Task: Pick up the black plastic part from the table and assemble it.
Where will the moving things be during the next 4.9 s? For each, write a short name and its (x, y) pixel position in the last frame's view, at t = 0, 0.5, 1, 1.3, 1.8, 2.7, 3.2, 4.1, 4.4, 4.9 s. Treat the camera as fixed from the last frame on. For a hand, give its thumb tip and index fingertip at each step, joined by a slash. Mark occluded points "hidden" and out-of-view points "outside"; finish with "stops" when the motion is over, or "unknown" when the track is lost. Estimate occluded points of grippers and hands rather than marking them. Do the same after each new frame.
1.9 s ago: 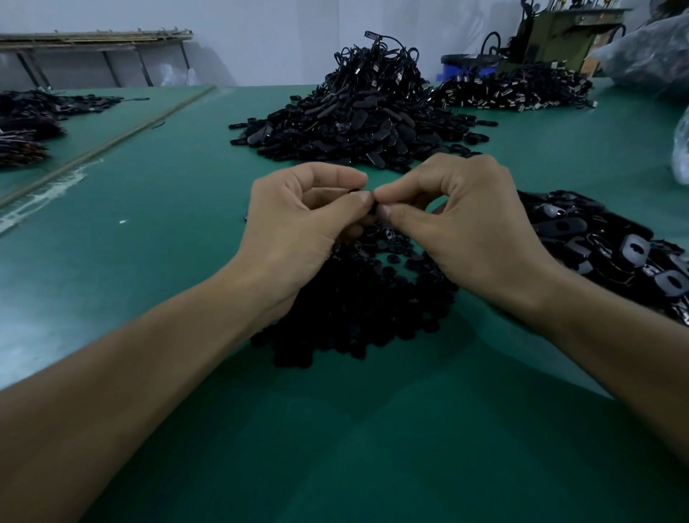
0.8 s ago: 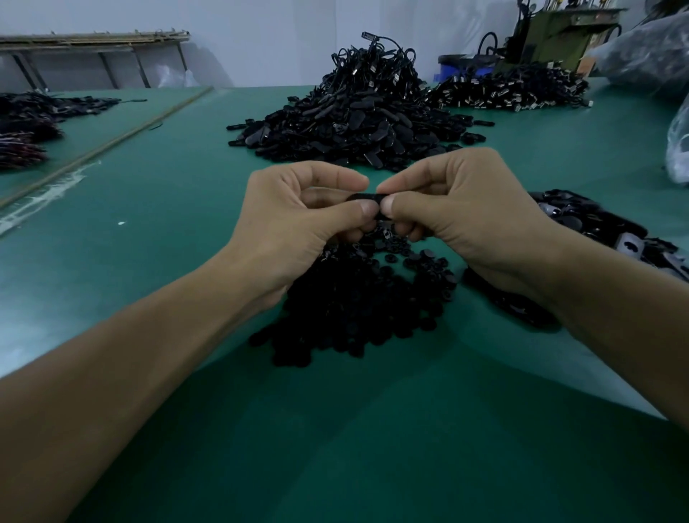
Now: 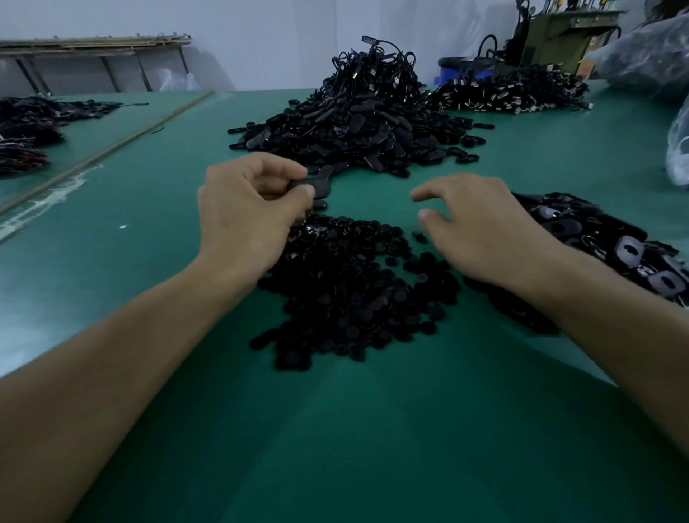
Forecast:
black oblong plastic shell: (309, 188) (281, 195) hidden hidden hidden hidden hidden hidden hidden hidden
black oblong plastic shell: hidden hidden (442, 212) (385, 212) (376, 207) (354, 188) (350, 185) (354, 203) (365, 203) (360, 204)
left hand: (306, 191)/(305, 174) (284, 195)/(276, 180) (309, 189)/(316, 189) (369, 207)/(365, 186) (363, 201)/(366, 191) (361, 196)/(360, 175) (353, 199)/(348, 175) (345, 212)/(351, 195) (361, 214)/(364, 197) (352, 214)/(357, 196)
right hand: (419, 205)/(407, 186) (455, 219)/(438, 214) (460, 206)/(448, 207) (394, 217)/(373, 202) (386, 205)/(386, 206) (376, 226)/(372, 229) (376, 239)/(378, 250) (384, 218)/(382, 210) (383, 206)/(384, 205) (389, 204)/(384, 195)

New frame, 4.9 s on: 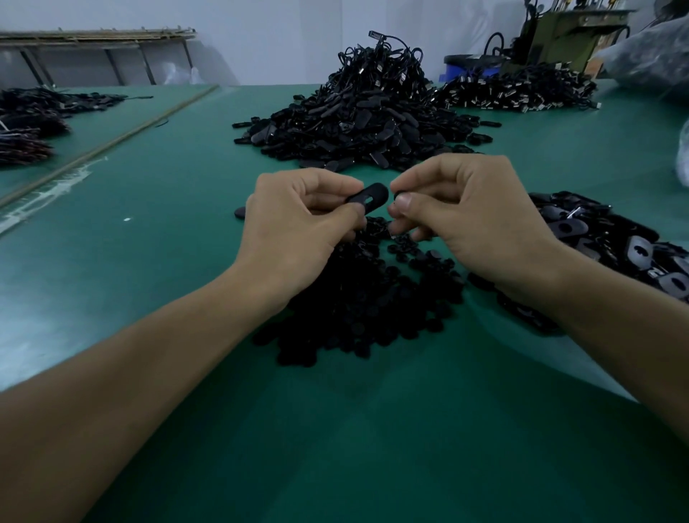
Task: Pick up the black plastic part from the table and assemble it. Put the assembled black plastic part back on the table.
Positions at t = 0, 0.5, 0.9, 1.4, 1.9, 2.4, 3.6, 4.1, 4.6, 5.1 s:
black oblong plastic shell: (367, 199) (372, 201) (376, 205) (380, 205) (384, 206) (381, 201) (283, 189) (283, 190) hidden hidden
black oblong plastic shell: hidden hidden hidden hidden hidden hidden hidden (455, 203) (419, 199) (377, 202)
left hand: (359, 210)/(364, 191) (374, 211)/(377, 190) (379, 219)/(384, 196) (375, 204)/(385, 194) (377, 204)/(376, 192) (382, 215)/(379, 198) (289, 190)/(279, 177) (264, 190)/(257, 162) (351, 191)/(352, 183) (367, 203)/(374, 188)
right hand: (396, 200)/(392, 191) (386, 197)/(384, 194) (388, 202)/(380, 203) (376, 203)/(378, 190) (387, 208)/(392, 202) (389, 207)/(399, 203) (434, 215)/(448, 218) (430, 210)/(453, 192) (432, 172)/(412, 172) (387, 204)/(385, 202)

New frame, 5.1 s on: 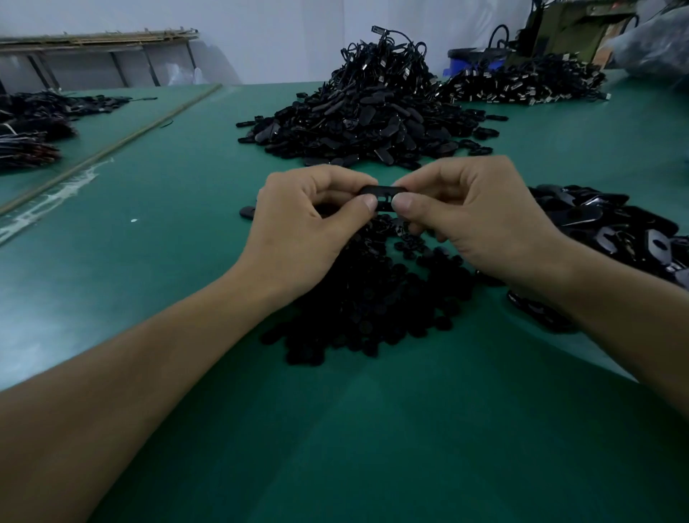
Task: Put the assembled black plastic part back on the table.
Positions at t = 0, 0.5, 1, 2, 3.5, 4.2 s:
black oblong plastic shell: (383, 198) (379, 183) (365, 176) (372, 198) (376, 202) (381, 200)
small round black button: hidden hidden hidden (401, 194) (387, 201) hidden
left hand: (373, 199)/(380, 184) (372, 190)/(379, 165) (354, 192)/(362, 153) (363, 205)/(373, 183) (382, 214)/(398, 191) (381, 211)/(380, 190)
right hand: (393, 200)/(391, 198) (388, 213)/(386, 209) (392, 238)/(393, 243) (397, 200)/(394, 183) (388, 201)/(386, 197) (388, 208)/(392, 198)

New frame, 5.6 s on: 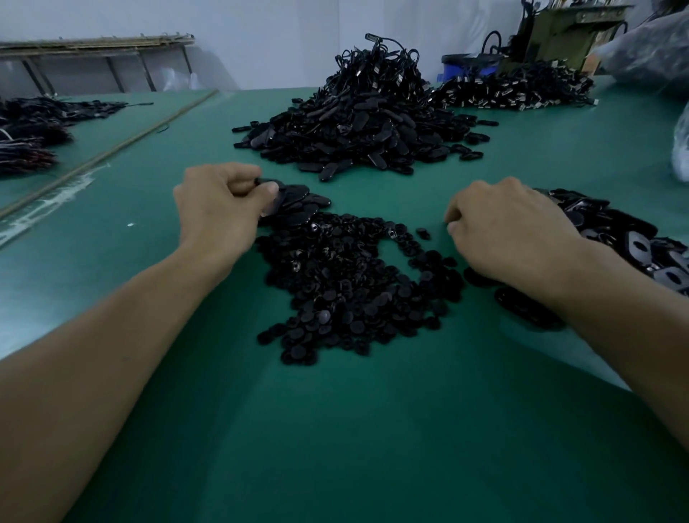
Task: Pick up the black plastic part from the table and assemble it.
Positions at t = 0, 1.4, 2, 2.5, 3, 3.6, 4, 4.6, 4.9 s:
black oblong plastic shell: hidden (389, 212) (379, 202) (358, 197) (355, 199) (356, 202) (364, 199) stops
small round black button: hidden hidden hidden hidden (394, 215) (391, 211) (392, 195) (394, 189) (386, 202)
left hand: (273, 180)/(258, 166) (377, 223)/(377, 199) (364, 208)/(365, 190) (348, 202)/(347, 189) (347, 203)/(346, 193) (349, 206)/(345, 195) (357, 204)/(354, 192) stops
right hand: (460, 222)/(457, 223) (394, 198)/(388, 185) (393, 201)/(395, 192) (398, 236)/(399, 244) (394, 203)/(399, 223) (391, 213)/(385, 207) (393, 207)/(394, 195) (393, 198)/(384, 182) (386, 204)/(389, 199)

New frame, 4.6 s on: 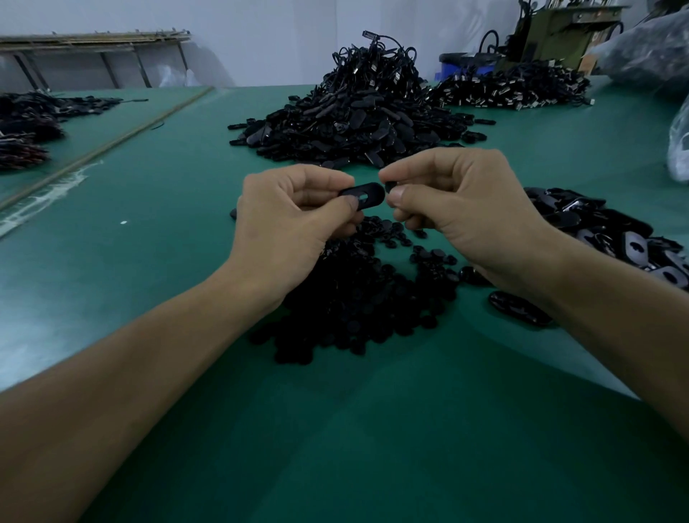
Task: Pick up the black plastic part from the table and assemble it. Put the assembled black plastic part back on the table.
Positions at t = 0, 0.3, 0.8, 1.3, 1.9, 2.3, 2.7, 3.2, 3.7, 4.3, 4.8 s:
black oblong plastic shell: (362, 196) (358, 194) (366, 199) (364, 200) (368, 205) (368, 207) (367, 208) (266, 180) (281, 192) hidden hidden
black oblong plastic shell: hidden hidden hidden hidden hidden hidden hidden hidden hidden (436, 232) (385, 205)
small round black button: (391, 187) (382, 200) (377, 199) hidden hidden hidden hidden hidden hidden hidden hidden
left hand: (354, 203)/(352, 187) (354, 201)/(349, 186) (369, 208)/(366, 192) (363, 208)/(365, 196) (368, 216)/(359, 191) (368, 222)/(366, 201) (364, 222)/(357, 204) (268, 185)/(264, 160) (278, 195)/(271, 182) (328, 197)/(344, 192) (379, 212)/(370, 193)
right hand: (390, 197)/(381, 180) (383, 202)/(385, 197) (378, 202)/(381, 196) (374, 203)/(368, 197) (375, 213)/(376, 202) (375, 209)/(380, 206) (375, 213)/(376, 209) (456, 220)/(464, 226) (455, 224)/(463, 222) (429, 207)/(434, 213) (393, 187)/(386, 165)

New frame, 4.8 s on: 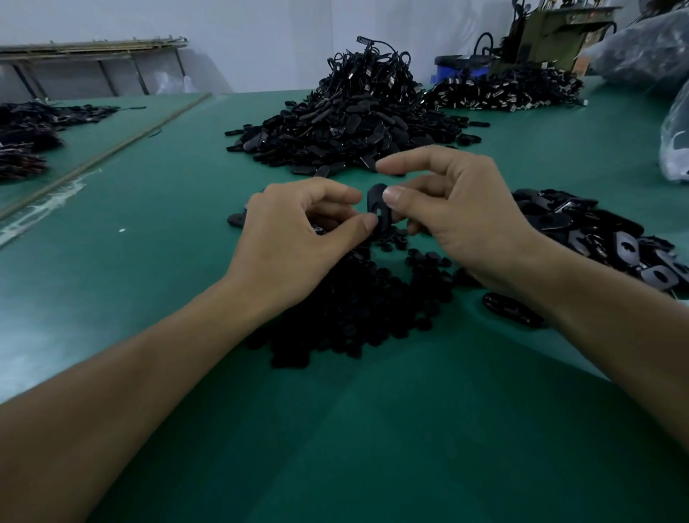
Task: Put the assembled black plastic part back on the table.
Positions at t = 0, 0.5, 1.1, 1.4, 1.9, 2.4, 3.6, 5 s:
black oblong plastic shell: (379, 209) (372, 198) (362, 181) (332, 183) (342, 190) (347, 199) (365, 200) (365, 204)
small round black button: hidden hidden hidden hidden (386, 224) (388, 205) (374, 200) hidden
left hand: (373, 216)/(365, 197) (362, 210)/(364, 192) (365, 190)/(359, 177) (340, 185)/(339, 188) (350, 206)/(338, 179) (344, 212)/(349, 186) (367, 216)/(377, 198) (360, 210)/(371, 197)
right hand: (387, 191)/(379, 170) (383, 197)/(390, 180) (383, 187)/(381, 185) (379, 236)/(377, 235) (388, 210)/(391, 225) (392, 203)/(373, 191) (375, 201)/(375, 201) (370, 211)/(360, 189)

